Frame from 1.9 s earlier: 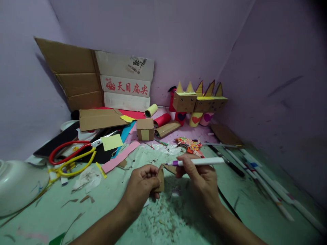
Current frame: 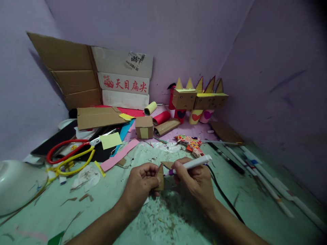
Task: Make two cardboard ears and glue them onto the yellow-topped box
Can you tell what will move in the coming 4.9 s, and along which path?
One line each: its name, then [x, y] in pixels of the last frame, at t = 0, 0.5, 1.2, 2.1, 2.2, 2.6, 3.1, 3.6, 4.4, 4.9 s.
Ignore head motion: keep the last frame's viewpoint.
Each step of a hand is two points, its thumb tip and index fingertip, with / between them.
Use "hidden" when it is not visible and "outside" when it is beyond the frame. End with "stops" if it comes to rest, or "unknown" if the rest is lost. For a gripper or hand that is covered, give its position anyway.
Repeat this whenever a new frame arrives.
white marker with purple band: [189, 165] [188, 166] [191, 164] [185, 170] [187, 167] [186, 168] [190, 162] [192, 170] [190, 170] [189, 178]
right hand: [175, 163]/[172, 173] [174, 163]/[173, 174] [176, 161]/[173, 170] [171, 168]/[174, 183] [173, 165]/[173, 177] [172, 167]/[174, 182] [177, 160]/[176, 168] [185, 169]/[183, 170] [181, 173]/[180, 170] [181, 182]/[180, 181]

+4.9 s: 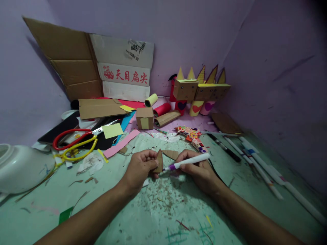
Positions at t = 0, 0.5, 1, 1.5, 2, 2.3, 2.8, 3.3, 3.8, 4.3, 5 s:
white marker with purple band: [186, 163] [188, 159] [189, 155] [196, 153] [193, 158] [192, 159] [192, 158] [192, 159] [192, 161] [193, 160] [190, 162]
right hand: [179, 167]/[178, 165] [178, 162]/[178, 161] [180, 157]/[179, 155] [186, 152]/[183, 151] [182, 157]/[179, 154] [182, 158]/[178, 156] [182, 157]/[179, 156] [183, 159]/[179, 160] [183, 159]/[180, 161] [183, 160]/[181, 161] [181, 163]/[178, 165]

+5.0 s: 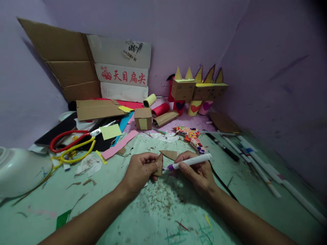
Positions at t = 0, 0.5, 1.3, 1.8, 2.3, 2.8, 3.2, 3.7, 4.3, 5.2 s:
white marker with purple band: [189, 162] [188, 162] [186, 168] [188, 167] [184, 155] [184, 146] [183, 145] [193, 140] [180, 151] [184, 150]
triangular cardboard ear: [159, 166] [159, 166] [159, 165] [159, 165] [161, 167] [162, 161] [161, 158] [157, 156] [157, 159] [157, 160]
left hand: [162, 165]/[164, 161] [161, 165]/[164, 162] [162, 165]/[164, 161] [162, 165]/[163, 161] [162, 169]/[164, 167] [164, 169]/[163, 163] [163, 166]/[161, 171] [159, 163]/[156, 168] [158, 166]/[157, 171] [159, 166]/[157, 172]
right hand: [179, 164]/[176, 165] [178, 163]/[176, 164] [177, 171]/[175, 173] [178, 169]/[176, 172] [169, 161]/[173, 148] [170, 152]/[173, 141] [170, 151]/[173, 140] [183, 140]/[178, 137] [168, 152]/[166, 152] [172, 150]/[169, 151]

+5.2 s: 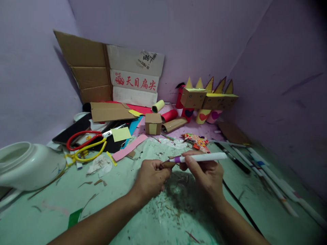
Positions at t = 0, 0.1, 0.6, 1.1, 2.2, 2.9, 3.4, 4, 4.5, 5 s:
white marker with purple band: [197, 158] [192, 160] [188, 162] [198, 155] [199, 164] [196, 165] [202, 160] [208, 157] [206, 159] [210, 156]
triangular cardboard ear: [168, 165] [167, 167] [168, 168] [169, 162] stops
right hand: [185, 156]/[182, 157] [181, 159]/[178, 159] [178, 161]/[175, 161] [182, 154]/[187, 144] [188, 158]/[184, 161] [183, 160]/[180, 163] [189, 153]/[185, 156] [195, 149]/[191, 152] [195, 151]/[191, 154] [198, 147]/[193, 152]

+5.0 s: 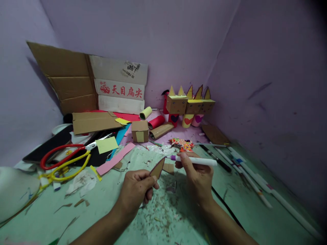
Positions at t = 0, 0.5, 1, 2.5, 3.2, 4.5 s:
white marker with purple band: [193, 161] [193, 161] [184, 157] [193, 151] [183, 162] [190, 157]
right hand: [181, 153]/[178, 158] [181, 153]/[178, 158] [174, 154]/[172, 149] [184, 148]/[177, 147] [171, 161]/[168, 162] [178, 153]/[174, 158]

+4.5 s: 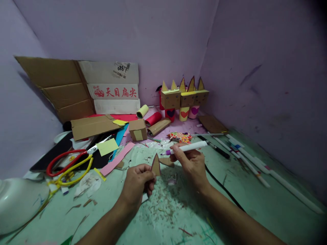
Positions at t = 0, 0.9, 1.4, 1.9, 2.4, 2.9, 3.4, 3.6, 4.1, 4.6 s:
white marker with purple band: [185, 148] [168, 164] [173, 159] [183, 152] [184, 150] [186, 146] [188, 143] [188, 145] [186, 147] [187, 148]
triangular cardboard ear: [156, 166] [157, 172] [156, 166] [165, 156] [168, 154] [169, 153] [175, 153] [176, 154] [174, 157] [174, 158]
red and yellow handled scissors: [79, 161] [79, 161] [79, 161] [77, 159] [68, 157] [95, 164] [126, 172] [140, 176] [143, 178] [143, 178]
left hand: [157, 174]/[153, 177] [154, 171]/[152, 167] [152, 169]/[150, 166] [81, 160]/[83, 155] [75, 161]/[68, 153] unknown
right hand: [173, 147]/[171, 152] [156, 175]/[157, 162] [160, 164]/[162, 152] [168, 153]/[172, 143] [170, 155]/[174, 142] [173, 154]/[174, 138] [173, 156]/[173, 139] [170, 158]/[172, 141] [167, 162]/[171, 143] [167, 164]/[171, 146]

